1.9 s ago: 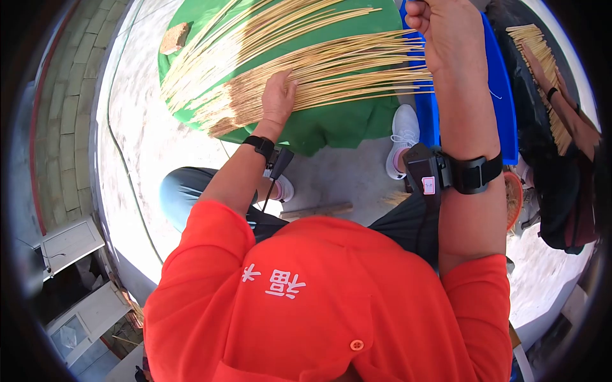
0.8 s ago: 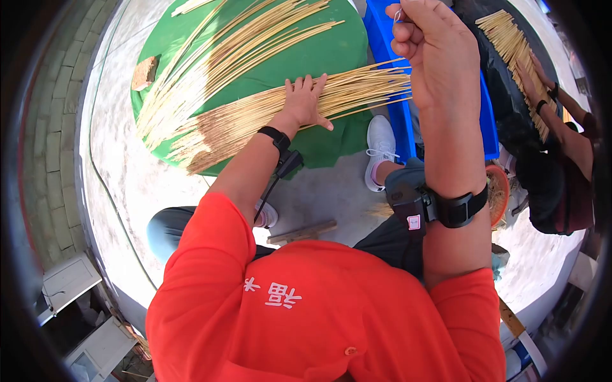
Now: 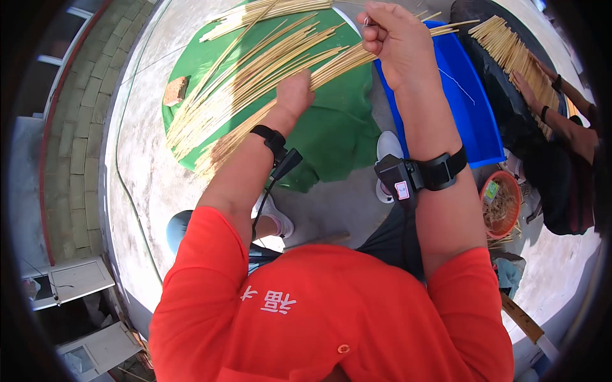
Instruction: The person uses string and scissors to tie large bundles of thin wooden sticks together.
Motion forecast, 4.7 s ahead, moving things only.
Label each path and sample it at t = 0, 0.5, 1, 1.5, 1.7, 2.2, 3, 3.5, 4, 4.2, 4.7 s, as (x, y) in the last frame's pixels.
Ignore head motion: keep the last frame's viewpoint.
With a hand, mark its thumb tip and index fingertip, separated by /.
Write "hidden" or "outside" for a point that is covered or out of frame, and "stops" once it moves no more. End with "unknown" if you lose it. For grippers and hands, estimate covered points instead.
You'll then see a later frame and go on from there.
stitched bundle of thin wooden sticks: (298, 86) (155, 45) (252, 103) (253, 123) (250, 125) (258, 123) (264, 118) (271, 112) (254, 122) (254, 122) (251, 135)
white string with needle: (367, 21) (374, 34) (347, 47) (330, 47) (332, 45) (325, 48) (324, 55) (369, 30) (326, 48) (285, 75) (301, 102)
left hand: (307, 87)/(304, 78) (125, 47)/(124, 52) (234, 107)/(232, 106) (248, 132)/(248, 136) (258, 133)/(249, 130) (293, 132)/(269, 119) (294, 110)/(281, 96) (303, 103)/(291, 85) (252, 67)/(236, 54) (213, 78)/(209, 67) (266, 140)/(274, 143)
right hand: (372, 11)/(371, 16) (390, 9)/(384, 13) (355, 19)/(355, 25) (338, 20)/(335, 27) (339, 19)/(336, 26) (333, 20)/(332, 27) (332, 27)/(329, 33) (376, 8)/(374, 14) (327, 30)/(330, 37) (284, 60)/(289, 67) (297, 83)/(298, 85)

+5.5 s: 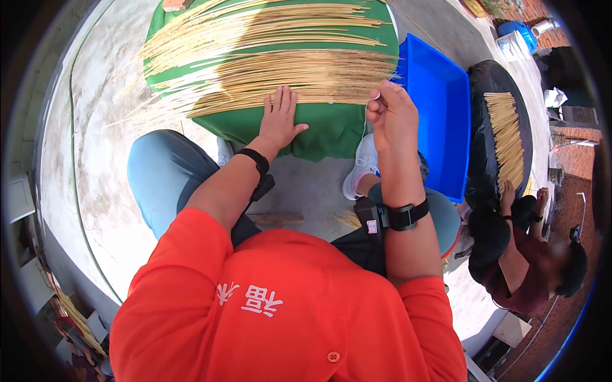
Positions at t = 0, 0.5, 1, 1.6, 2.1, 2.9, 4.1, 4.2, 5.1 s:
stitched bundle of thin wooden sticks: (277, 78) (267, 80) (262, 81) (262, 76) (258, 76) (266, 74) (275, 74) stops
white string with needle: (375, 97) (371, 97) (368, 98) (303, 96) (304, 91) (302, 95) (306, 123) stops
left hand: (307, 119)/(294, 89) (304, 117)/(296, 85) (292, 103)/(290, 105) (251, 95)/(253, 99) (210, 95)/(218, 96) (271, 95)/(268, 95) (284, 97)/(282, 97) (289, 96)/(285, 94) (294, 100)/(285, 98)
right hand: (385, 80)/(383, 83) (380, 79)/(377, 82) (378, 78)/(378, 80) (303, 94)/(308, 96) (303, 91)/(306, 90) (301, 94)/(304, 92) (305, 112)/(304, 114) stops

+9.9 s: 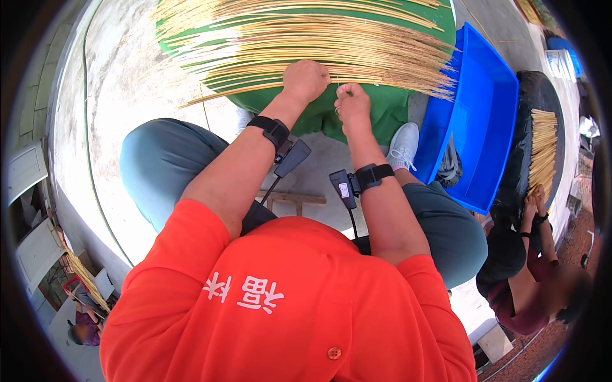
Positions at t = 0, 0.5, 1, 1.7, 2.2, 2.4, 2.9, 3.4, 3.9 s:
stitched bundle of thin wooden sticks: (312, 47) (306, 48) (297, 48) (296, 47) (294, 51) (296, 50) (302, 52) (310, 49) (315, 50)
white string with needle: (339, 99) (335, 97) (342, 103) (341, 99) (369, 55) (403, 52) (472, 70) (471, 75) (434, 88)
right hand: (338, 89)/(337, 91) (337, 81)/(339, 86) (341, 71)/(343, 74) (343, 49)/(349, 54) (409, 13)/(408, 17) (459, 18)/(455, 22) (552, 65)/(542, 60) (491, 54)/(487, 53) (450, 47)/(446, 44)

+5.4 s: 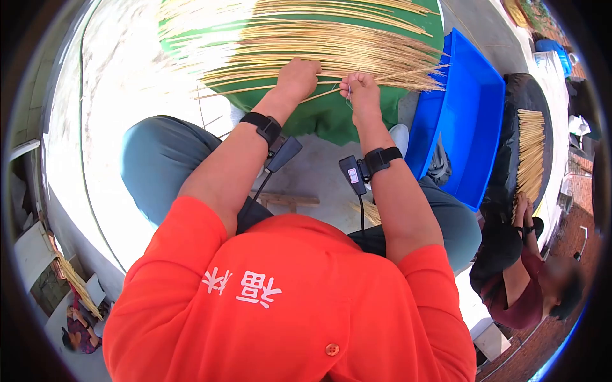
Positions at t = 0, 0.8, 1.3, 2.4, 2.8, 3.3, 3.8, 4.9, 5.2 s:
white string with needle: (349, 93) (339, 99) (336, 100) (340, 94) (339, 92) (336, 93) (334, 90) (340, 81) (343, 79)
left hand: (314, 72)/(316, 69) (324, 74)/(318, 74) (325, 74)/(317, 74) (322, 73)/(318, 74) (323, 74)/(319, 75) (324, 79)/(322, 79) (325, 79)/(323, 81) (318, 84)/(323, 84) (320, 79)/(324, 79)
right hand: (350, 72)/(348, 73) (337, 92)/(336, 92) (332, 93)/(330, 95) (328, 89)/(328, 90) (328, 89)/(328, 89) (331, 85)/(330, 88) (343, 73)/(347, 76) (352, 52)/(353, 57) (363, 34)/(360, 37)

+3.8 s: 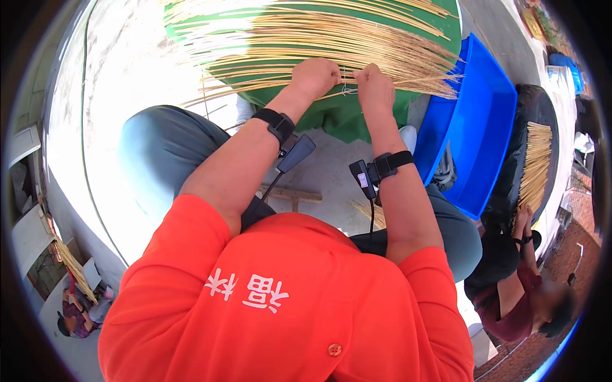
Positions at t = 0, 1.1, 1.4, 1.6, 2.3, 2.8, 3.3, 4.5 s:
stitched bundle of thin wooden sticks: (323, 48) (313, 52) stops
white string with needle: (346, 88) (353, 79) (357, 78) (374, 61) (370, 60) (363, 66) stops
left hand: (338, 76)/(336, 77) (331, 80)/(335, 81) (332, 75)/(337, 76) (334, 77)/(335, 80) (345, 52)/(349, 52) (357, 59)/(357, 56) (353, 56)/(353, 58) (336, 104)/(344, 79)
right hand: (358, 71)/(361, 74) (368, 49)/(368, 54) (382, 32)/(379, 35) (392, 16)/(392, 19) (375, 39)/(374, 43) (368, 44)/(367, 47) (364, 45)/(362, 49) (361, 23)/(359, 22)

